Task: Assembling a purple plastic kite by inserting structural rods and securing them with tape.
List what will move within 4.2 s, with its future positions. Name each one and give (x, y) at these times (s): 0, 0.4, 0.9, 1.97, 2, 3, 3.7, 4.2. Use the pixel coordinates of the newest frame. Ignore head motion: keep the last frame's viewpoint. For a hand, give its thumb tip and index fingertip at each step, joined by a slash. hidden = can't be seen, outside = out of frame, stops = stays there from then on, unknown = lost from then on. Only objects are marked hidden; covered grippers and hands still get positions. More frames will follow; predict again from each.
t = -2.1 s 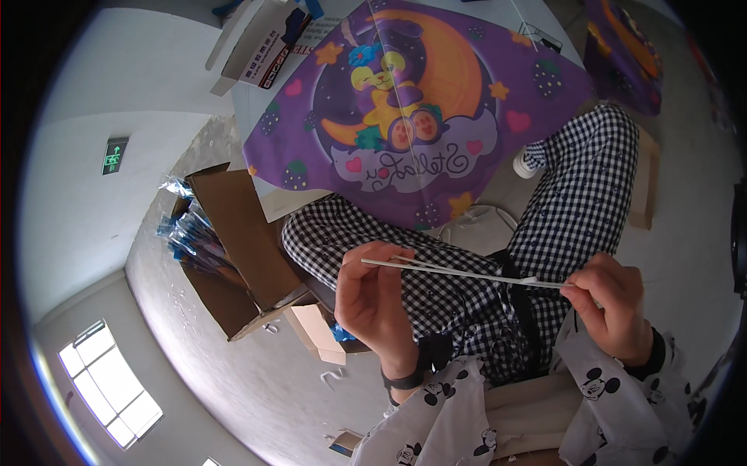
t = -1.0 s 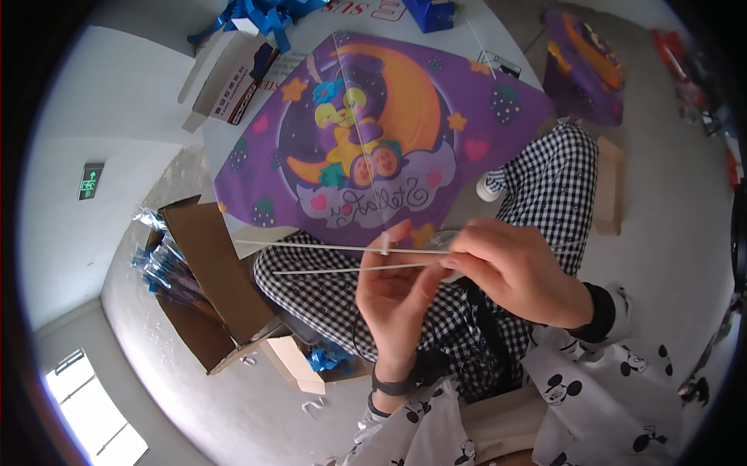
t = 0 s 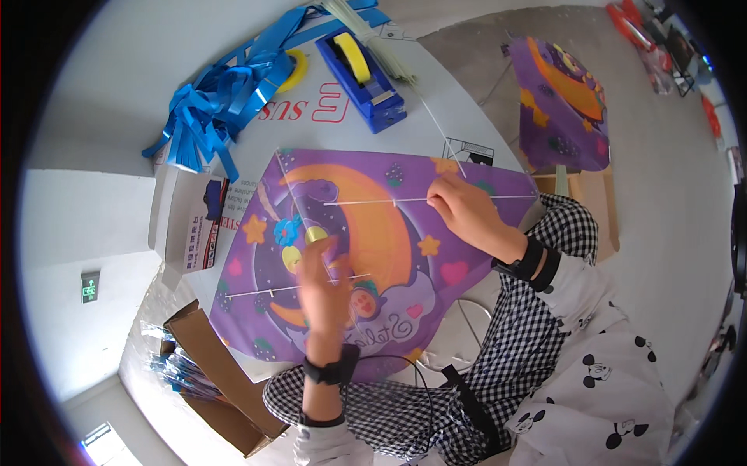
purple cartoon kite sheet: (356, 250) (357, 257) (350, 267) (364, 251) (365, 251) (352, 272) stops
thin white rod with connector: (426, 199) (452, 174) (423, 204) (427, 193) (428, 193) (431, 193) (437, 202) (441, 203)
left hand: (342, 259)/(334, 241) (405, 259)/(383, 220) (361, 220)/(354, 215) (362, 189)/(370, 190) (360, 190)/(368, 191) (376, 246)/(366, 228) (367, 225)/(355, 193) (366, 225)/(358, 193)
right hand: (433, 199)/(438, 196) (457, 175)/(461, 175) (431, 205)/(431, 201) (420, 196)/(425, 190) (419, 197)/(426, 192) (427, 196)/(428, 190) (443, 198)/(447, 198) (447, 201)/(449, 200)

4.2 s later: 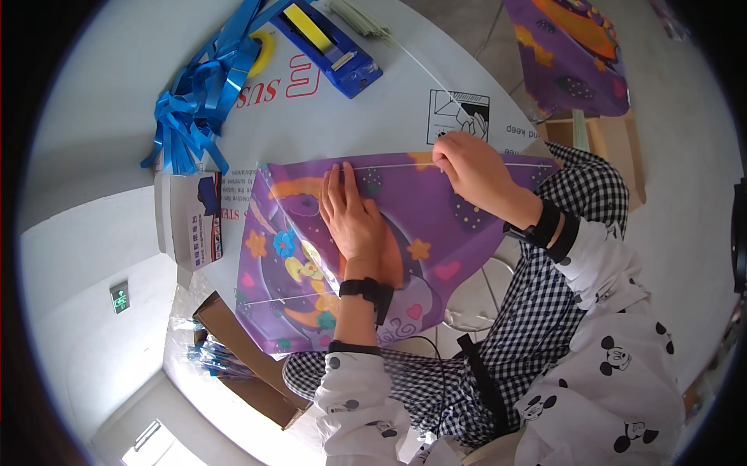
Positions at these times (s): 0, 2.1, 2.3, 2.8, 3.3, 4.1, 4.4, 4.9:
left hand: (359, 197)/(346, 164) (354, 199)/(344, 164) (357, 198)/(349, 164) (354, 198)/(345, 165) (357, 207)/(337, 180) (372, 340)/(364, 290) (388, 221)/(379, 198) (354, 95)/(360, 79)
right hand: (447, 162)/(447, 161) (433, 163)/(437, 158) (438, 163)/(440, 157) (435, 165)/(438, 160) (436, 165)/(439, 160) (439, 142)/(438, 115) (328, 42)/(347, 45) (316, 37)/(323, 41)

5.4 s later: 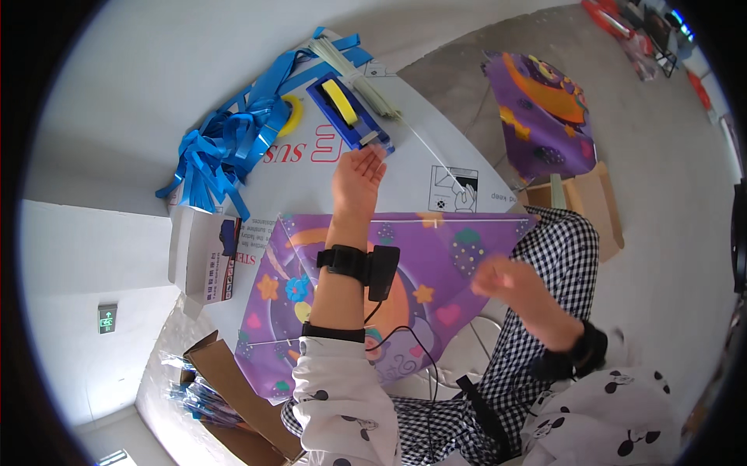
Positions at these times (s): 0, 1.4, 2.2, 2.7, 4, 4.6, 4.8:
strip of clear tape: (426, 210) (437, 235) (437, 221) stops
left hand: (353, 149)/(371, 144) (293, 208)/(292, 203) (318, 219)/(319, 223) (321, 223)/(321, 224) (328, 221)/(328, 223) stops
right hand: (473, 283)/(479, 287) (540, 270)/(534, 269) (538, 229)/(542, 229) (533, 221)/(533, 218) stops

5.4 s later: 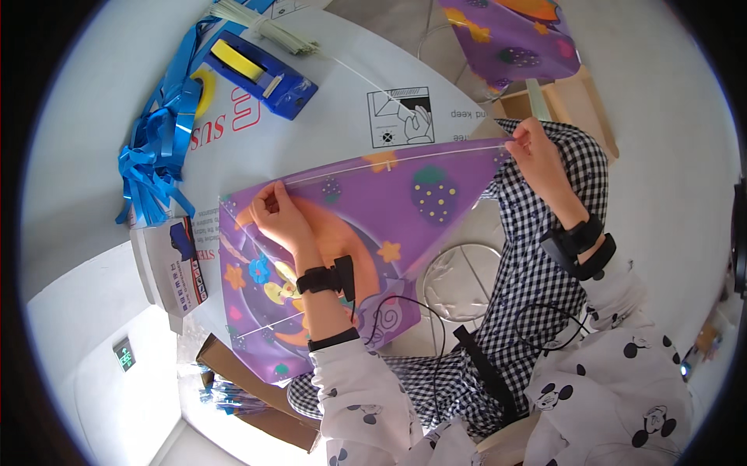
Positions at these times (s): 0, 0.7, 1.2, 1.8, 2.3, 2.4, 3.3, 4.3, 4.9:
left hand: (277, 183)/(276, 188) (279, 183)/(279, 188) (281, 182)/(280, 186) (282, 179)/(278, 183) (282, 180)/(254, 180) (281, 181)/(256, 181) (317, 192)/(287, 176) (314, 202)/(310, 172) (313, 199)/(305, 171)
right hand: (508, 143)/(519, 135) (509, 142)/(519, 135) (508, 142)/(520, 136) (505, 141)/(518, 137) (507, 142)/(524, 140) (506, 142)/(523, 140) (299, 177)/(294, 164) (411, 160)/(406, 143) (470, 169)/(466, 142)

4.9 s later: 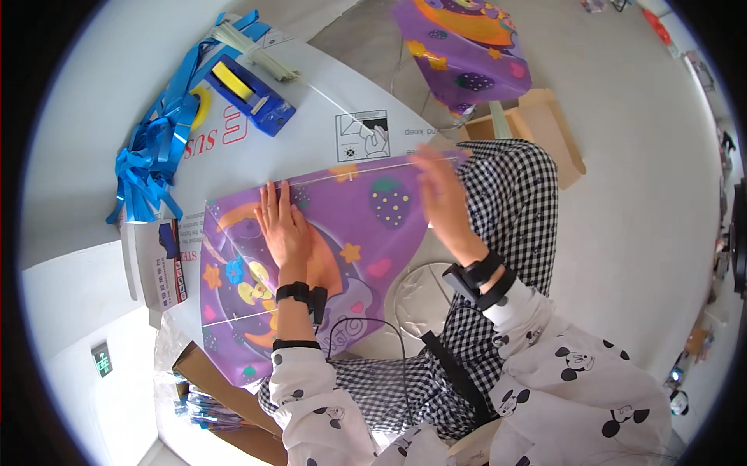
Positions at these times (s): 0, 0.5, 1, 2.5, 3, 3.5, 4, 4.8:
purple cartoon kite sheet: (310, 254) (310, 254) (303, 251) (344, 243) (342, 244) (326, 234) (301, 251) (299, 251)
thin white rod with connector: (360, 171) (360, 171) (345, 164) (393, 155) (391, 158) (370, 148) (350, 158) (350, 155)
strip of clear tape: (360, 167) (360, 167) (346, 159) hidden hidden (375, 141) (349, 154) (347, 151)
left hand: (290, 208)/(285, 182) (299, 211)/(298, 186) (279, 222)/(272, 196) (448, 151)/(446, 115) (449, 153)/(450, 119) (338, 185)/(325, 157) (365, 184)/(336, 156) (339, 187)/(317, 163)
right hand: (427, 178)/(423, 154) (416, 191)/(409, 167) (445, 159)/(455, 142) (454, 167)/(468, 163) (454, 167)/(468, 162) (459, 153)/(467, 139) (394, 182)/(369, 162) (364, 176)/(340, 157)

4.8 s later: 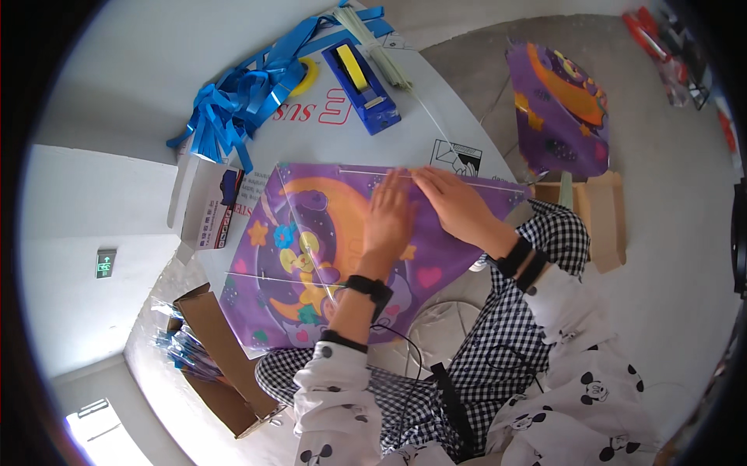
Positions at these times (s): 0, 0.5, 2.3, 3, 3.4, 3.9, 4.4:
left hand: (408, 203)/(396, 174) (420, 205)/(418, 180) (415, 211)/(404, 186) (416, 205)/(405, 180) stops
right hand: (436, 202)/(421, 178) (442, 191)/(427, 174) (408, 145)/(407, 145) (452, 182)/(466, 182) (450, 182)/(464, 183) (451, 177)/(453, 178) (453, 170)/(450, 172)

